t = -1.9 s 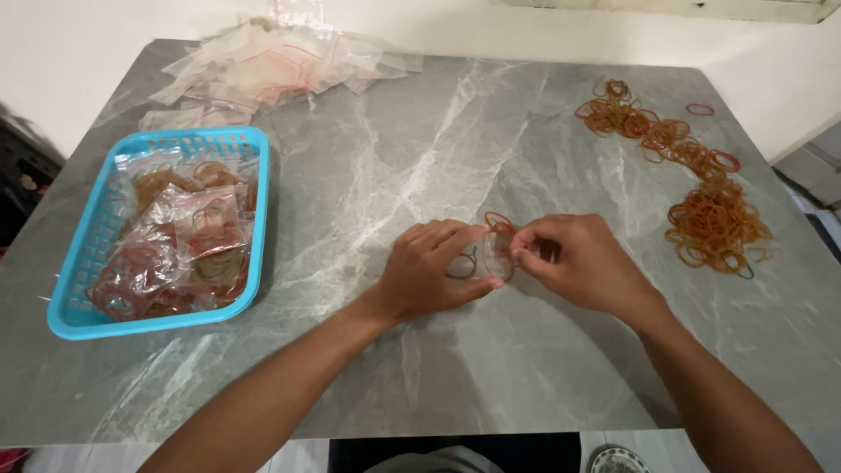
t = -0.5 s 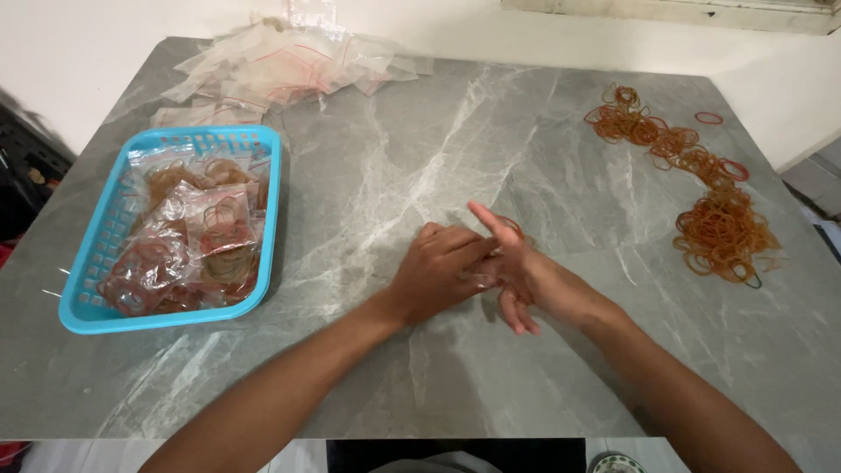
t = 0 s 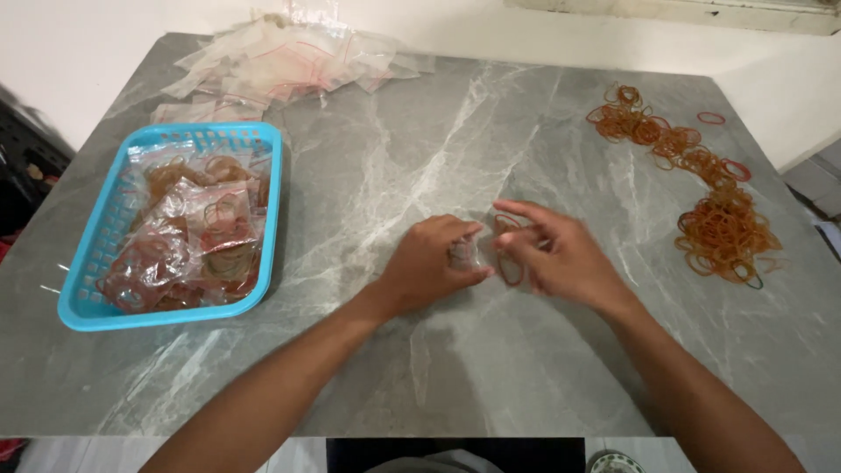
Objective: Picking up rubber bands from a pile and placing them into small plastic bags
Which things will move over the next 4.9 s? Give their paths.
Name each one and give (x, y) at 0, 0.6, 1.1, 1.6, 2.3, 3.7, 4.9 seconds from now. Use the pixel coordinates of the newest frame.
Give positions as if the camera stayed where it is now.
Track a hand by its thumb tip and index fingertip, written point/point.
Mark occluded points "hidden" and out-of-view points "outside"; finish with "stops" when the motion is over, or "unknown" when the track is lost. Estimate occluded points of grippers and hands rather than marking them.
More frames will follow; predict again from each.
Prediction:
dark red rubber band: (510, 268) (495, 259) hidden hidden hidden hidden hidden
left hand: (488, 273)/(482, 227) (483, 288)/(471, 239) (481, 289)/(472, 258) (498, 293)/(486, 270) (474, 285)/(460, 235) (502, 266)/(482, 226) (496, 267)/(479, 219)
right hand: (508, 240)/(497, 200) (501, 273)/(504, 270) (484, 269)/(472, 275) (444, 233)/(467, 264) (523, 235)/(519, 227) (515, 212)/(492, 181) (540, 228)/(534, 198)

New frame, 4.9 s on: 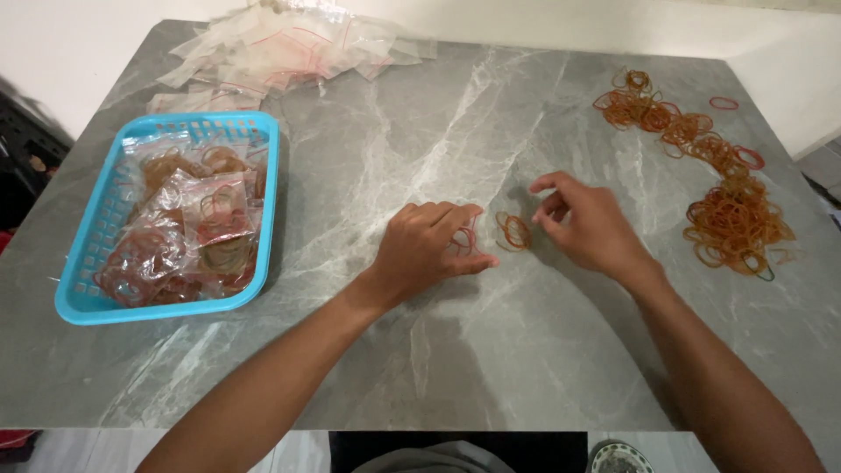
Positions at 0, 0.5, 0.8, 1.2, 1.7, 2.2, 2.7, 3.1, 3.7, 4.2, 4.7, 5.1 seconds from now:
yellowish rubber band: hidden hidden hidden hidden hidden hidden hidden hidden hidden (505, 202) (487, 208) (481, 217)
right hand: (541, 220)/(534, 189) (530, 227)/(515, 190) (498, 230)/(492, 186) (490, 210)/(476, 178) (527, 222)/(523, 196) (509, 209)/(500, 183) (488, 223)/(488, 169) (526, 176)/(518, 140) (502, 264)/(491, 214) (515, 208)/(537, 173) (501, 212)/(523, 188) (500, 215)/(525, 184)

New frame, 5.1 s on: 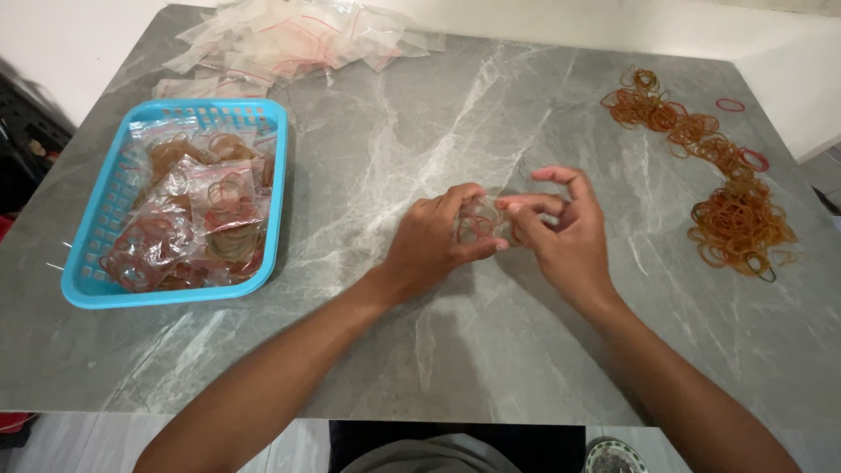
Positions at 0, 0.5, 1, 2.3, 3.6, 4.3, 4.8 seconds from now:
left hand: (504, 245)/(483, 192) (506, 247)/(490, 199) (483, 257)/(472, 201) (496, 258)/(487, 212) stops
right hand: (510, 208)/(535, 178) (528, 213)/(521, 163) (532, 210)/(524, 196) (502, 207)/(487, 182) (519, 184)/(492, 178) (523, 208)/(523, 201) (518, 208)/(518, 207)

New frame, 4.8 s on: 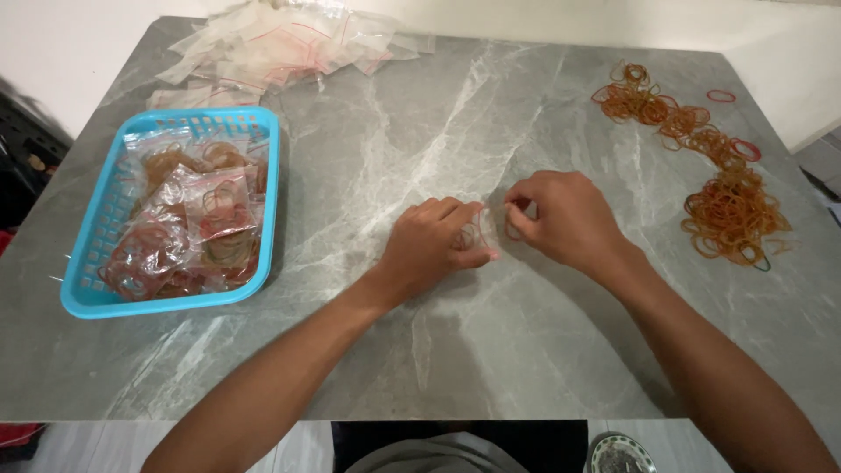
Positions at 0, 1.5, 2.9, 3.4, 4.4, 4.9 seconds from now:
small clear zip bag: (472, 233) (473, 229) (470, 233) (470, 232) (491, 242) (490, 249)
left hand: (494, 254)/(479, 206) (492, 251)/(480, 204) (493, 250)/(483, 211) (499, 256)/(492, 206) (484, 212)/(491, 212) (493, 213)/(499, 209)
right hand: (510, 206)/(510, 205) (517, 211)/(522, 211) (504, 187)/(462, 230) (491, 226)/(479, 241) (509, 242)/(488, 213) (504, 252)/(487, 222)

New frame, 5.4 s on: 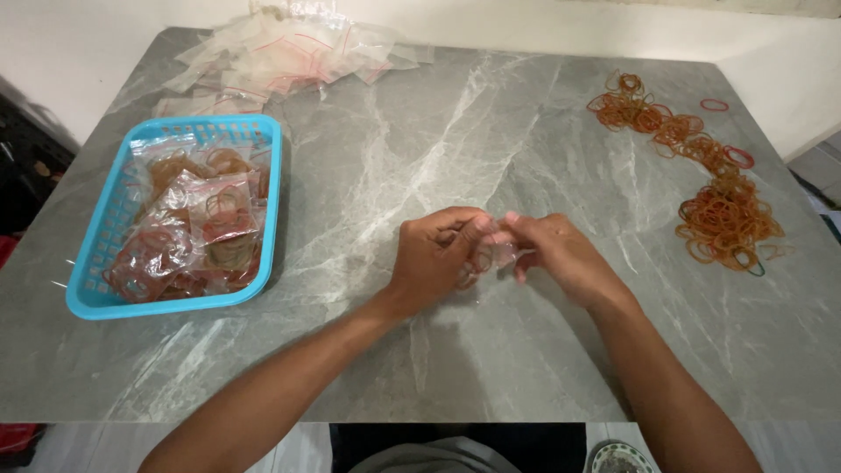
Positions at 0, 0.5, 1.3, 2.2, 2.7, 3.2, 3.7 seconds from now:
small clear zip bag: (490, 252) (486, 254) (469, 256) (480, 251) (389, 158) (236, 191) (235, 206)
left hand: (486, 218)/(495, 223) (483, 221)/(489, 223) (479, 214)/(482, 218) (484, 218)/(491, 221) (359, 136)/(375, 150) (255, 198)/(248, 163) (378, 94)/(381, 86)
right hand: (508, 213)/(493, 253) (498, 229)/(483, 265) (499, 240)/(497, 240) (500, 240)/(502, 240) (530, 229)/(525, 231) (512, 255)/(531, 274) (537, 238)/(542, 250)

